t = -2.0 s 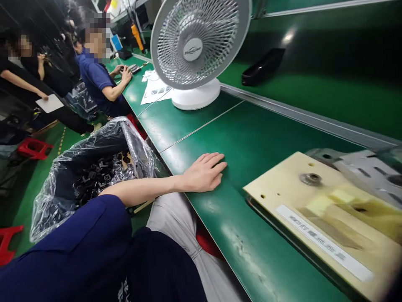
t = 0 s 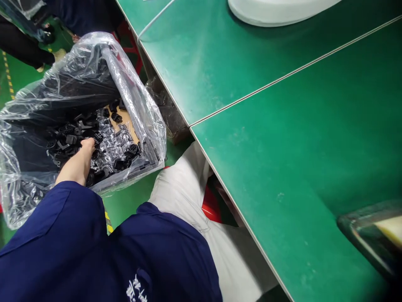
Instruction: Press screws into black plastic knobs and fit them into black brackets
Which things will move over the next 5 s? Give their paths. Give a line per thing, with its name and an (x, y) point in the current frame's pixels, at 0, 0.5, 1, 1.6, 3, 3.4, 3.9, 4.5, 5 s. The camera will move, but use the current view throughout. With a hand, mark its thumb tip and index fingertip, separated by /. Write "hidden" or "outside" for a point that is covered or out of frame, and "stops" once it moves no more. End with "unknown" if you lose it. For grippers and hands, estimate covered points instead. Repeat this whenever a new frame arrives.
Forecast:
black plastic bracket: hidden (83, 128) (125, 183) outside hidden hidden hidden hidden hidden

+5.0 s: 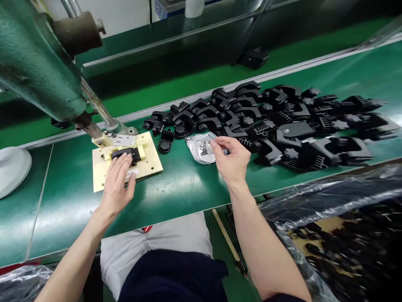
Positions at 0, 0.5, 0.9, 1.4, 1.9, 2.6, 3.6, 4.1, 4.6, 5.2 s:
small metal screw: (212, 143) (211, 146) (144, 205) (136, 217) (136, 212) (117, 166) (108, 145) (109, 144) (108, 143) hidden
left hand: (133, 174)/(135, 157) (141, 209)/(148, 197) (139, 208)/(140, 197) (137, 212)/(138, 202) (127, 210)/(123, 194) (104, 192)/(101, 179) (105, 144)/(95, 129) (105, 144)/(94, 129) (104, 143)/(90, 129) (104, 142)/(90, 127)
right hand: (212, 142)/(212, 139) (208, 147)/(212, 142) (153, 208)/(145, 206) (145, 225)/(140, 226) (140, 211)/(135, 212) (119, 167)/(116, 170) (108, 143)/(107, 148) (110, 140)/(115, 147) (110, 139)/(115, 147) (124, 138)/(123, 142)

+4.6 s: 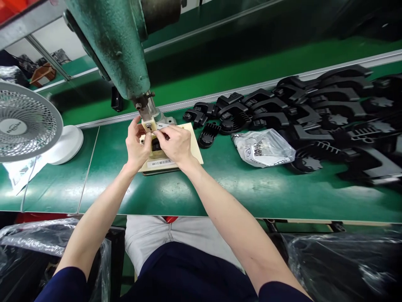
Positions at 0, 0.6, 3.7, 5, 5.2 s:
black plastic bracket: (156, 144) (156, 144) (156, 144) (171, 208) (166, 211)
black plastic knob: (157, 148) (157, 148) hidden (163, 216) (158, 220)
small metal screw: (153, 132) hidden hidden (161, 201) (157, 205)
left hand: (152, 131)/(140, 116) (151, 129)/(139, 115) (135, 181)/(136, 173) (117, 201)/(120, 191) (136, 204)/(143, 194)
right hand: (155, 128)/(158, 137) (171, 128)/(168, 132) (173, 125)/(179, 122) (174, 220)/(175, 207) (171, 220)/(171, 211)

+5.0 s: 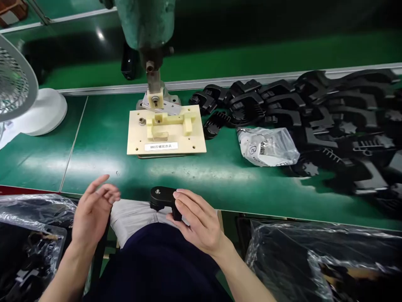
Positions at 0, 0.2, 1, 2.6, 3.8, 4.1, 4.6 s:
black plastic bracket: (167, 200) (161, 202) (162, 198) (241, 148) hidden hidden hidden
black rectangular plastic housing: (129, 62) (129, 62) (129, 62) hidden (150, 61) (136, 64) (119, 152)
left hand: (108, 187)/(112, 175) (129, 192)/(137, 180) (135, 190)/(140, 176) (121, 173)/(121, 169) (155, 61)/(149, 61) (138, 66)/(136, 70) (118, 160)/(110, 147)
right hand: (169, 211)/(172, 201) (165, 210)/(167, 204) (169, 205)/(163, 196) (212, 182)/(212, 174) unknown

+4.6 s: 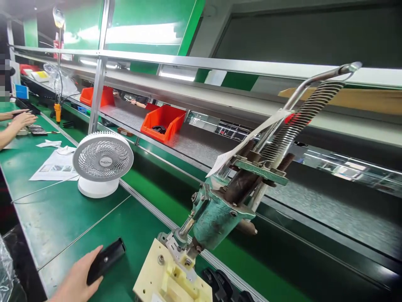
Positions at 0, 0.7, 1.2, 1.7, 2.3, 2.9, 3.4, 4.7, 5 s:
black rectangular plastic housing: (106, 260) outside outside outside outside outside outside outside outside
left hand: (100, 272)/(105, 247) (103, 285)/(98, 269) (85, 286)/(91, 299) outside outside outside outside outside outside

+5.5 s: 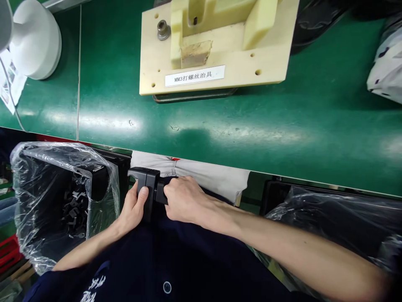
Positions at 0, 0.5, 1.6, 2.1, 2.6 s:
black plastic bracket: (163, 190) (153, 175) (145, 146) hidden hidden
black rectangular plastic housing: (146, 191) (144, 187) (130, 167) hidden hidden
left hand: (147, 183)/(152, 185) (145, 172)/(151, 182) (121, 158)/(131, 157) unknown
right hand: (170, 201)/(170, 202) (170, 175)/(167, 179) (154, 186)/(154, 159) unknown

